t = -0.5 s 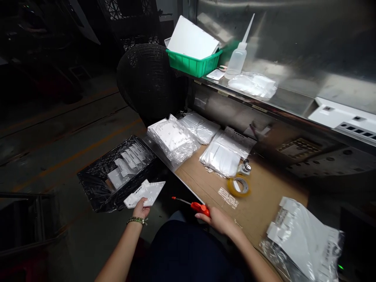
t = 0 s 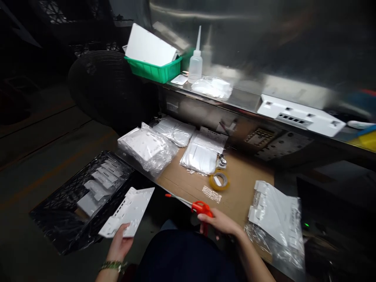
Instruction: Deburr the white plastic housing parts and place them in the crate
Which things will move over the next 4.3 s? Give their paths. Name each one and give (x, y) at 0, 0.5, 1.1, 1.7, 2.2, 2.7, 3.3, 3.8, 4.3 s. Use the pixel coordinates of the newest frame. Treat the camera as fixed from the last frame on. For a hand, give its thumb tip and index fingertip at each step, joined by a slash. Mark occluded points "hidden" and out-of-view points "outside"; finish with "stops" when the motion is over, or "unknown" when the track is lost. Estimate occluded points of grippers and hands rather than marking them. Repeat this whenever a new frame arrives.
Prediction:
white plastic housing part: (128, 212) (163, 207) (229, 207) (247, 210) (217, 178) (211, 176) (218, 183) (209, 166) (176, 159)
red air blow gun: (201, 209) (239, 187) stops
clear plastic bag: (200, 155) (200, 155) (200, 155) (202, 156) (201, 156) (201, 156) (215, 172) (208, 165) (177, 163)
left hand: (131, 223)/(131, 217) (153, 209)/(155, 201) (203, 174)/(203, 173) (200, 161)/(200, 159) (202, 159)/(201, 159) (199, 151)/(202, 147) (212, 154)/(225, 150) (225, 194)/(239, 166) (150, 179)/(144, 166)
right hand: (199, 214)/(199, 217) (237, 186)/(238, 186) (260, 222)/(247, 216) (282, 237)/(270, 226) (227, 190)/(222, 190) (216, 182)/(213, 184) (217, 196)/(218, 197) unknown

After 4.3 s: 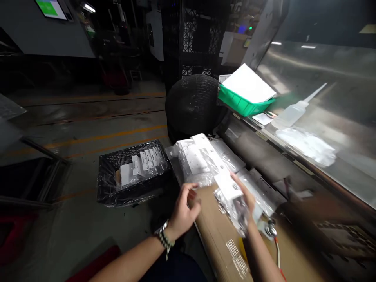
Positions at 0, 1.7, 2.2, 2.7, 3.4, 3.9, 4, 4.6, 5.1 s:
white plastic housing part: (231, 197) hidden (133, 169) (141, 163) (137, 164) (140, 165) stops
row of bagged white housings: (143, 164) (143, 164) (148, 159) (152, 158) stops
clear plastic bag: (233, 204) hidden (132, 167) (139, 161) stops

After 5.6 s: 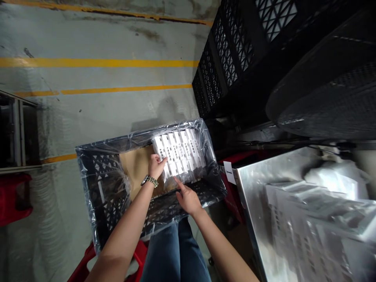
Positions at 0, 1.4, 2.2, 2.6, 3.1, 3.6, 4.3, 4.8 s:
white plastic housing part: (160, 155) (157, 158) (159, 156) (158, 158) (159, 157) (155, 158) (145, 162) (145, 162)
row of bagged white housings: (183, 152) (180, 152) (182, 151) (183, 152) (183, 151) (182, 151) (177, 152) (170, 149)
clear plastic bag: (160, 157) (157, 161) (160, 159) (159, 160) (159, 159) (156, 160) (145, 165) (145, 165)
left hand: (163, 156)/(160, 156) (156, 153)/(154, 153) (166, 154)/(163, 151) (161, 154)/(160, 153) (164, 154)/(162, 154) (159, 150)/(157, 149) (153, 162)/(151, 160) (161, 160)/(157, 158)
right hand: (178, 194)/(174, 177) (181, 190)/(179, 181) (178, 192)/(176, 182) (176, 190)/(174, 182) (177, 191)/(174, 182) (180, 192)/(177, 184) (201, 204)/(197, 195) (252, 281)/(242, 259)

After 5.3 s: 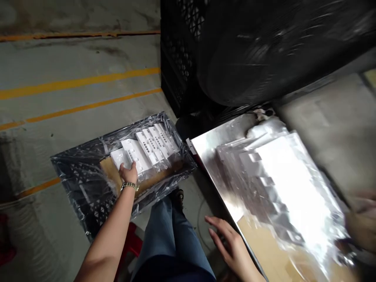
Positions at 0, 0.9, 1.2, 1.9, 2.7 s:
stack of bagged white parts: (282, 192) (274, 182) (281, 185) (278, 181) (275, 177)
row of bagged white housings: (150, 146) (219, 177) (219, 177) hidden hidden
left hand: (133, 162)/(125, 161) (286, 198)/(274, 185) (296, 197)/(268, 186) (282, 191)/(257, 182) (265, 186)/(236, 172)
right hand: (212, 233)/(205, 220) (339, 218)/(333, 202) (343, 223)/(336, 207) (331, 233)/(330, 203) (345, 232)/(332, 197)

